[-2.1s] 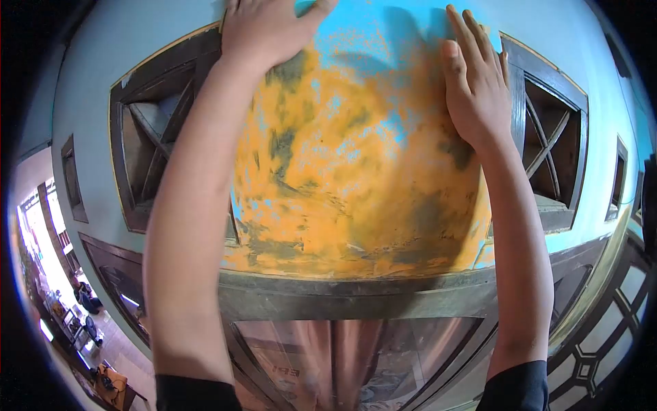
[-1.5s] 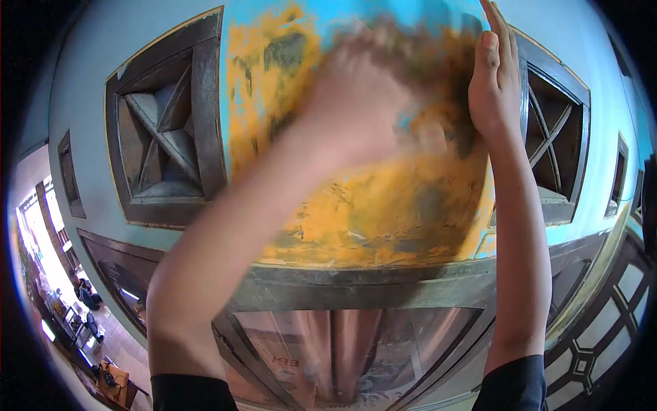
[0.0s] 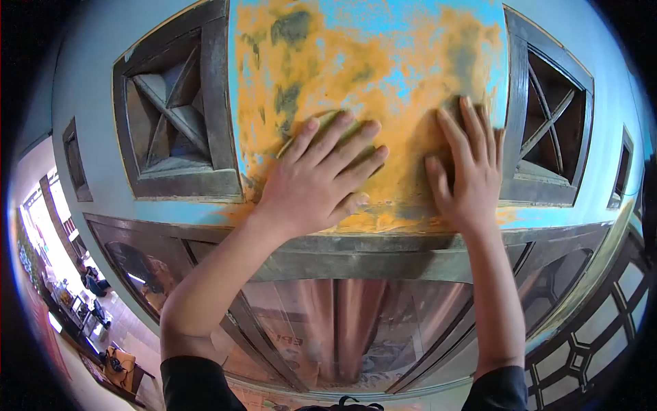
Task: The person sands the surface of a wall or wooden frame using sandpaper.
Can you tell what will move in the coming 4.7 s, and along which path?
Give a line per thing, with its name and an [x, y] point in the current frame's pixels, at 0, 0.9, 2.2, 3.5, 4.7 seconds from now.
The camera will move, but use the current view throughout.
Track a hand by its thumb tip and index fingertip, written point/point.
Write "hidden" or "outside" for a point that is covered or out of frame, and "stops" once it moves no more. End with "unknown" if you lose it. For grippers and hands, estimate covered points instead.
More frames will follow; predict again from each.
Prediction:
yellow-green sandpaper sheet: [328, 139] [357, 198] [372, 222] [262, 141] [263, 206]
left hand: [362, 197]/[377, 153] [326, 264]/[322, 233] [222, 236]/[198, 207] [222, 241]/[206, 212] [209, 236]/[194, 207]
right hand: [436, 156]/[442, 111] [332, 250]/[332, 211] [308, 257]/[359, 219] [240, 212]/[251, 155] [245, 259]/[237, 225]

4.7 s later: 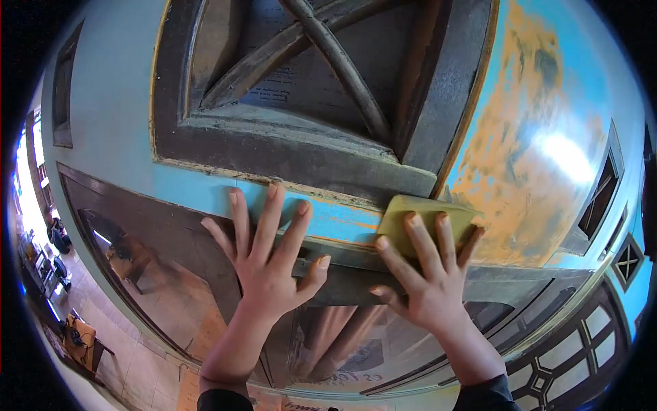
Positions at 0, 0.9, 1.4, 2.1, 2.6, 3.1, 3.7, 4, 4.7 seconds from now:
yellow-green sandpaper sheet: [426, 226] [420, 232] [430, 234] [442, 226] [433, 219] [385, 214] [437, 238] [486, 242] [546, 252]
left hand: [320, 252]/[297, 202] [315, 252]/[299, 204] [314, 251]/[300, 203] [316, 252]/[301, 203] [314, 258]/[296, 210] [315, 258]/[295, 209] [312, 258]/[291, 211] [339, 273]/[317, 223] [443, 295]/[440, 251]
right hand: [371, 287]/[377, 243] [364, 282]/[368, 244] [370, 284]/[377, 243] [387, 277]/[397, 233] [375, 278]/[386, 229] [336, 278]/[338, 227] [394, 289]/[404, 247] [432, 284]/[457, 248] [509, 274]/[538, 250]

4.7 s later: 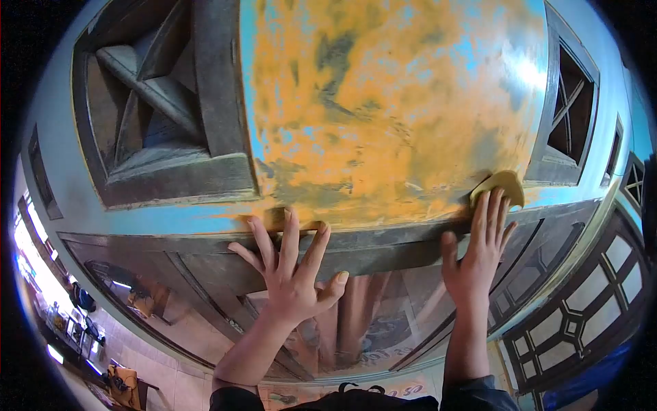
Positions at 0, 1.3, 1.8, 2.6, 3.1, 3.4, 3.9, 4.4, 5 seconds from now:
yellow-green sandpaper sheet: [498, 192] [509, 169] [436, 193] [436, 204] [452, 194] [479, 199] [526, 197] [526, 198] [554, 202]
left hand: [344, 270]/[320, 222] [366, 256]/[347, 216] [363, 258]/[347, 216] [322, 261]/[301, 221] [318, 273]/[300, 226] [329, 264]/[307, 220] [408, 232]/[418, 179] [462, 215]/[489, 177] [478, 219]/[504, 183]
right hand: [451, 230]/[485, 192] [451, 220]/[478, 172] [383, 257]/[388, 198] [376, 255]/[386, 214] [388, 249]/[402, 208] [422, 239]/[443, 205] [487, 223]/[504, 198] [497, 226]/[512, 199] [526, 218]/[538, 200]

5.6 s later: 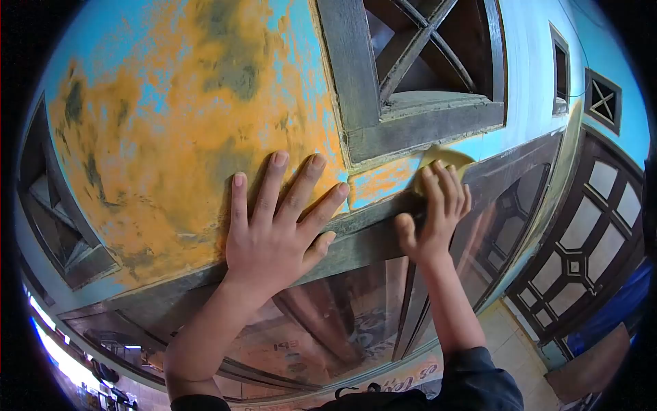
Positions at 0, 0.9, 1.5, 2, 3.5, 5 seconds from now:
yellow-green sandpaper sheet: [441, 166] [408, 192] [442, 170] [476, 159] [239, 189] [137, 96]
left hand: [322, 233]/[341, 189] [331, 244]/[358, 202] [366, 252]/[387, 205] [378, 238]/[402, 193] [148, 177]/[131, 121] [96, 90]/[83, 48]
right hand: [391, 214]/[418, 173] [369, 241]/[391, 191] [406, 214]/[424, 166] [431, 195]/[451, 154] [243, 257]/[220, 212] [150, 155]/[119, 107]

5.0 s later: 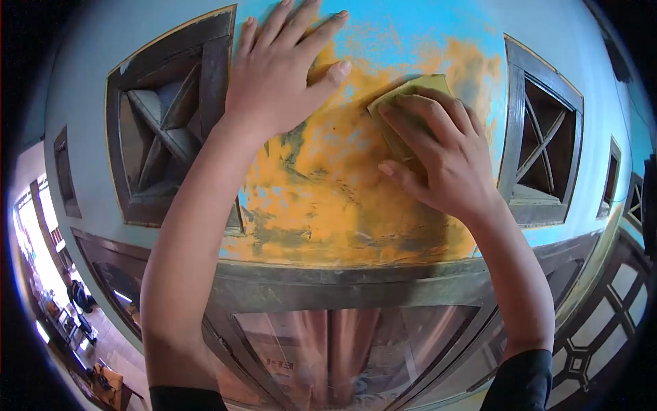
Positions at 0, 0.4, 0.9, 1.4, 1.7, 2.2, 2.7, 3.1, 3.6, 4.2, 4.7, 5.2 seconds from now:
yellow-green sandpaper sheet: [413, 113] [391, 110] [386, 111] [385, 112] [380, 115] [354, 142] [363, 122] [360, 158] [353, 131] [343, 168] [375, 202] [376, 177]
left hand: [342, 65]/[332, 11] [316, 99]/[326, 50] [306, 114]/[320, 68] [302, 107]/[323, 67] [302, 110]/[312, 64] [299, 110]/[308, 64] [297, 109]/[315, 69] unknown
right hand: [392, 160]/[388, 107] [367, 152]/[364, 97] [356, 150]/[360, 91] [356, 132]/[353, 92] [358, 140]/[348, 100] [342, 183]/[318, 146] [350, 159]/[325, 120] [347, 198]/[327, 161] [313, 181]/[313, 122] [303, 222]/[299, 171] [338, 248]/[337, 203] [352, 235]/[345, 180]

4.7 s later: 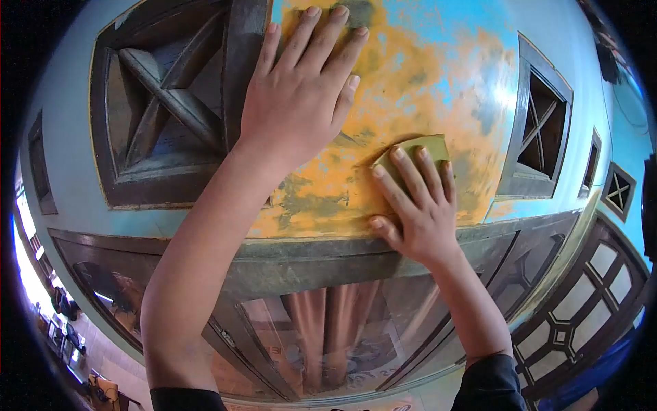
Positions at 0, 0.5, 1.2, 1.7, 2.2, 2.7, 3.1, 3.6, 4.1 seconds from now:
yellow-green sandpaper sheet: [413, 167] [416, 143] [479, 62] [485, 90] [436, 101] [445, 101] outside outside outside
left hand: [351, 78]/[361, 29] [354, 80]/[366, 29] [344, 75]/[355, 31] [369, 178]/[386, 123] [457, 210]/[465, 133] [472, 174]/[471, 110] [431, 35]/outside [447, 25]/outside [439, 26]/outside
right hand: [372, 216]/[376, 167] [390, 201]/[387, 144] [434, 87]/[446, 40] [470, 130]/[466, 81] [429, 173]/[417, 134] [467, 165]/[463, 141] [469, 159]/[466, 130] stops

